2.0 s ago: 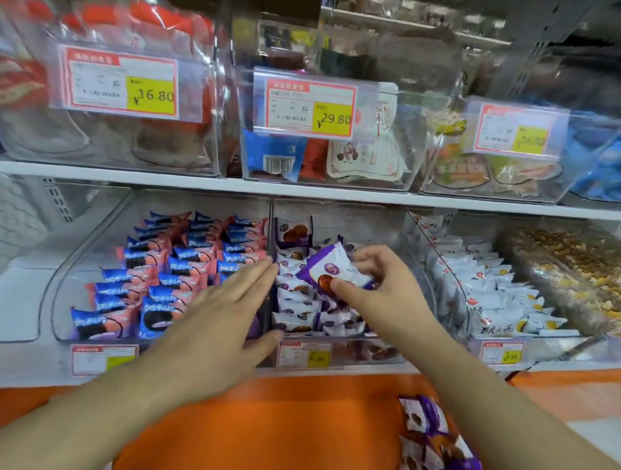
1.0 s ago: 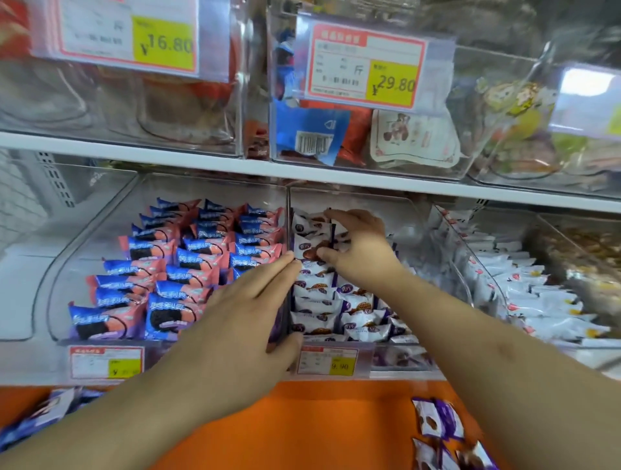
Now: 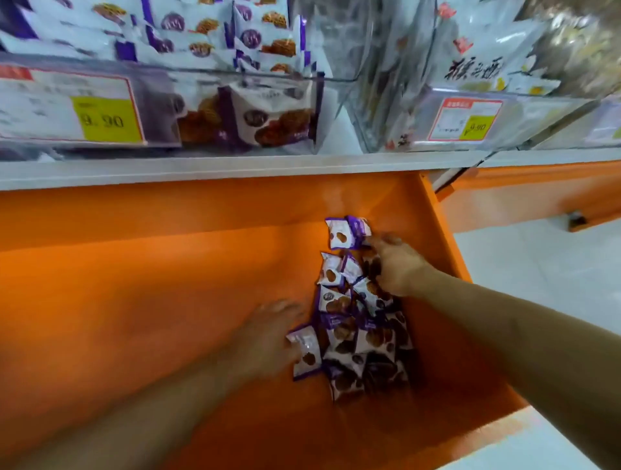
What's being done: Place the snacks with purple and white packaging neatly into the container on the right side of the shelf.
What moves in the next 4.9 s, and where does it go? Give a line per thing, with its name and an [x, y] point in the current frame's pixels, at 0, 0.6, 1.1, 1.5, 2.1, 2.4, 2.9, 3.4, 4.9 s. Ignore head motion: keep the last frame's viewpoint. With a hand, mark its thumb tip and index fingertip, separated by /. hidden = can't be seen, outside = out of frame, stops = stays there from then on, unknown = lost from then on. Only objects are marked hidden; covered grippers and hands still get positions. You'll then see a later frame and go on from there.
purple and white snack packet: [306, 351] [230, 312] hidden hidden hidden hidden hidden hidden hidden
purple and white snack packet: [372, 262] [337, 255] hidden hidden hidden hidden hidden hidden hidden
left hand: [309, 347]/[311, 301] [244, 322]/[230, 290] unknown
right hand: [377, 279]/[365, 240] [348, 257]/[338, 230] outside/[18, 40] [22, 63]/outside unknown

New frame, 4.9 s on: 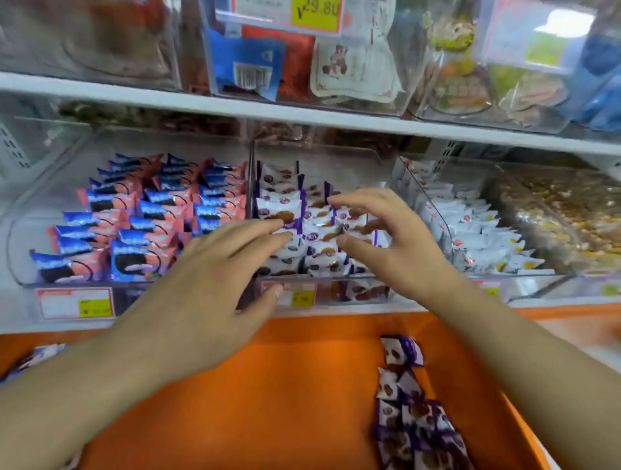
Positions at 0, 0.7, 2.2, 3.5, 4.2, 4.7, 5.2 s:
purple and white snack packet: hidden hidden [242, 262] [284, 264] [331, 223] [324, 176] [319, 176]
purple and white snack packet: hidden hidden [349, 295] [325, 298] [358, 252] [323, 182] [319, 183]
left hand: [289, 283]/[299, 226] [376, 444]/[375, 418] [258, 285]/[256, 243] [293, 297]/[295, 277] [312, 249]/[295, 207] [263, 294]/[225, 236] [265, 244]/[263, 188]
right hand: [338, 237]/[331, 202] [412, 430]/[397, 377] [351, 299]/[352, 275] [314, 299]/[339, 317] [340, 271]/[355, 234] [318, 195]/[322, 173] [328, 187]/[322, 167]

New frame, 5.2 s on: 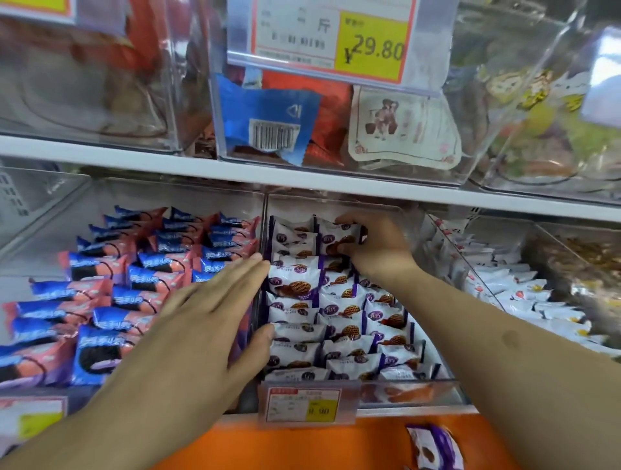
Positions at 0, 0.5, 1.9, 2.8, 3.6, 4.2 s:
purple and white snack packet: [424, 449] [424, 449] [422, 447] [383, 454] outside [200, 465]
purple and white snack packet: [447, 449] [447, 449] hidden [406, 459] outside outside
left hand: [273, 327]/[275, 256] [276, 320]/[272, 246] outside outside outside outside/[207, 425]
right hand: [347, 245]/[341, 222] [339, 248]/[345, 210] outside/[412, 435] outside/[391, 430] outside/[334, 468] outside/[372, 450]

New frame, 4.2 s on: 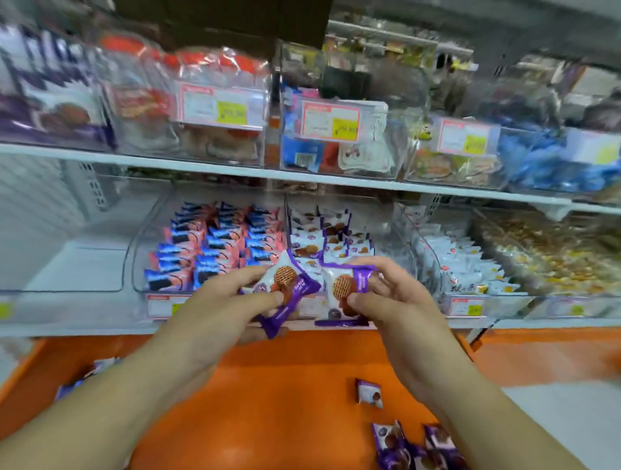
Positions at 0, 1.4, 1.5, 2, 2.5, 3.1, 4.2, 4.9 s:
purple and white snack packet: [282, 290] [368, 226] [367, 222] [345, 218] [344, 220] hidden hidden hidden
purple and white snack packet: [344, 294] [369, 240] [367, 234] [342, 234] [342, 236] [338, 239] stops
purple and white snack packet: [388, 435] [388, 435] [388, 435] [388, 435] [388, 435] [388, 435] [379, 429] [315, 335]
purple and white snack packet: [369, 393] [369, 393] [369, 393] [369, 393] [369, 393] [369, 393] [391, 381] [378, 351]
left hand: [281, 301]/[284, 276] [378, 249]/[368, 218] [377, 241]/[365, 210] [345, 238]/[341, 214] [346, 243]/[340, 215] [380, 376]/[377, 353] [370, 430]/[370, 427] [305, 340]/[315, 321]
right hand: [348, 306]/[347, 271] [408, 271]/[415, 225] [412, 283]/[412, 237] [408, 290]/[409, 250] [411, 281]/[410, 246] [403, 363]/[399, 364] [384, 400]/[385, 375] [388, 332]/[361, 329]

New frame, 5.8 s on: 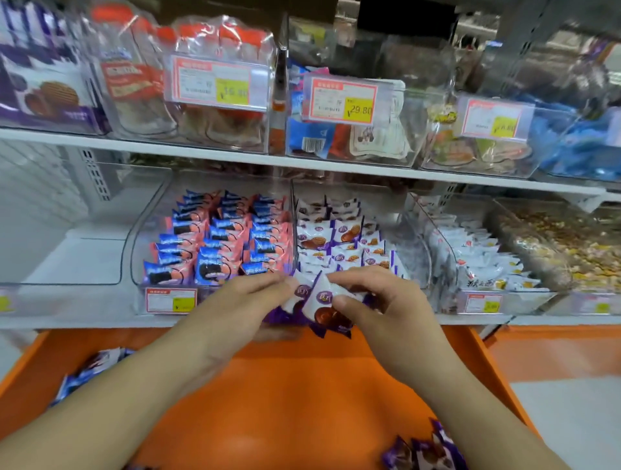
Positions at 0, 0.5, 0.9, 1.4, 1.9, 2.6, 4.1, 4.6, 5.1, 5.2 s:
purple and white snack packet: [330, 306] [332, 302] [358, 298] [397, 211] [374, 207] [371, 217] hidden [374, 220] stops
purple and white snack packet: hidden hidden hidden hidden hidden hidden [405, 467] [366, 386] [331, 299] [316, 287]
purple and white snack packet: hidden hidden hidden hidden hidden hidden [446, 435] [414, 373] [379, 292] [368, 290]
left hand: [298, 285]/[308, 285] [328, 321]/[325, 288] [372, 309]/[361, 276] [406, 224]/[391, 201] [379, 218]/[371, 191] [377, 224]/[369, 201] [402, 467]/[394, 450] [362, 388]/[361, 376] [322, 315]/[326, 275] [306, 306]/[306, 270]
right hand: [335, 299]/[327, 279] [348, 313]/[342, 288] [370, 302]/[370, 290] [430, 273]/[427, 236] [429, 269]/[441, 225] [424, 273]/[438, 228] [458, 441]/[432, 416] [410, 364]/[415, 365] [390, 281]/[393, 269] [378, 280]/[379, 274]

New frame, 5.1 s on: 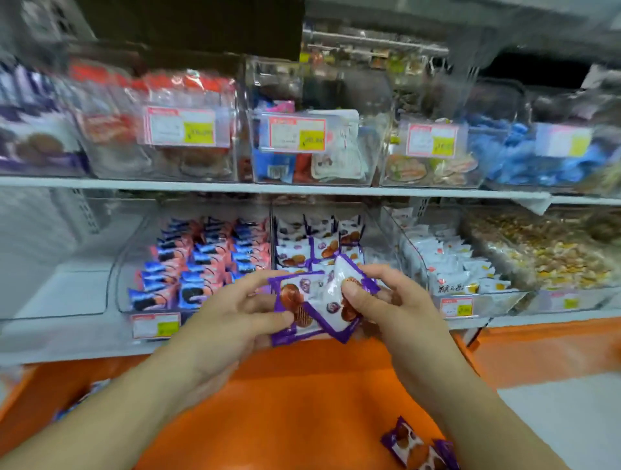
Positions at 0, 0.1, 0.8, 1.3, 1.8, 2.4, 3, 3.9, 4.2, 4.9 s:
purple and white snack packet: [296, 307] [283, 298] [291, 294] hidden hidden hidden hidden hidden hidden hidden
purple and white snack packet: [340, 298] [332, 298] [323, 301] [324, 306] [348, 265] [352, 240] [352, 245] [351, 241] hidden hidden
purple and white snack packet: [403, 427] [403, 427] [403, 427] [403, 427] [403, 427] [403, 427] [403, 427] [403, 427] [398, 434] [408, 416]
left hand: [289, 323]/[293, 286] [275, 316]/[275, 283] [308, 311]/[304, 290] [349, 320]/[326, 287] [369, 270]/[356, 247] [365, 244]/[356, 222] [358, 246]/[356, 226] unknown
right hand: [348, 287]/[351, 276] [338, 287]/[340, 282] [329, 288]/[337, 301] [337, 293]/[339, 283] [390, 258]/[391, 239] [400, 273]/[394, 244] [402, 278]/[399, 240] [416, 410]/[393, 392] [413, 438]/[390, 417] [410, 420]/[409, 406]

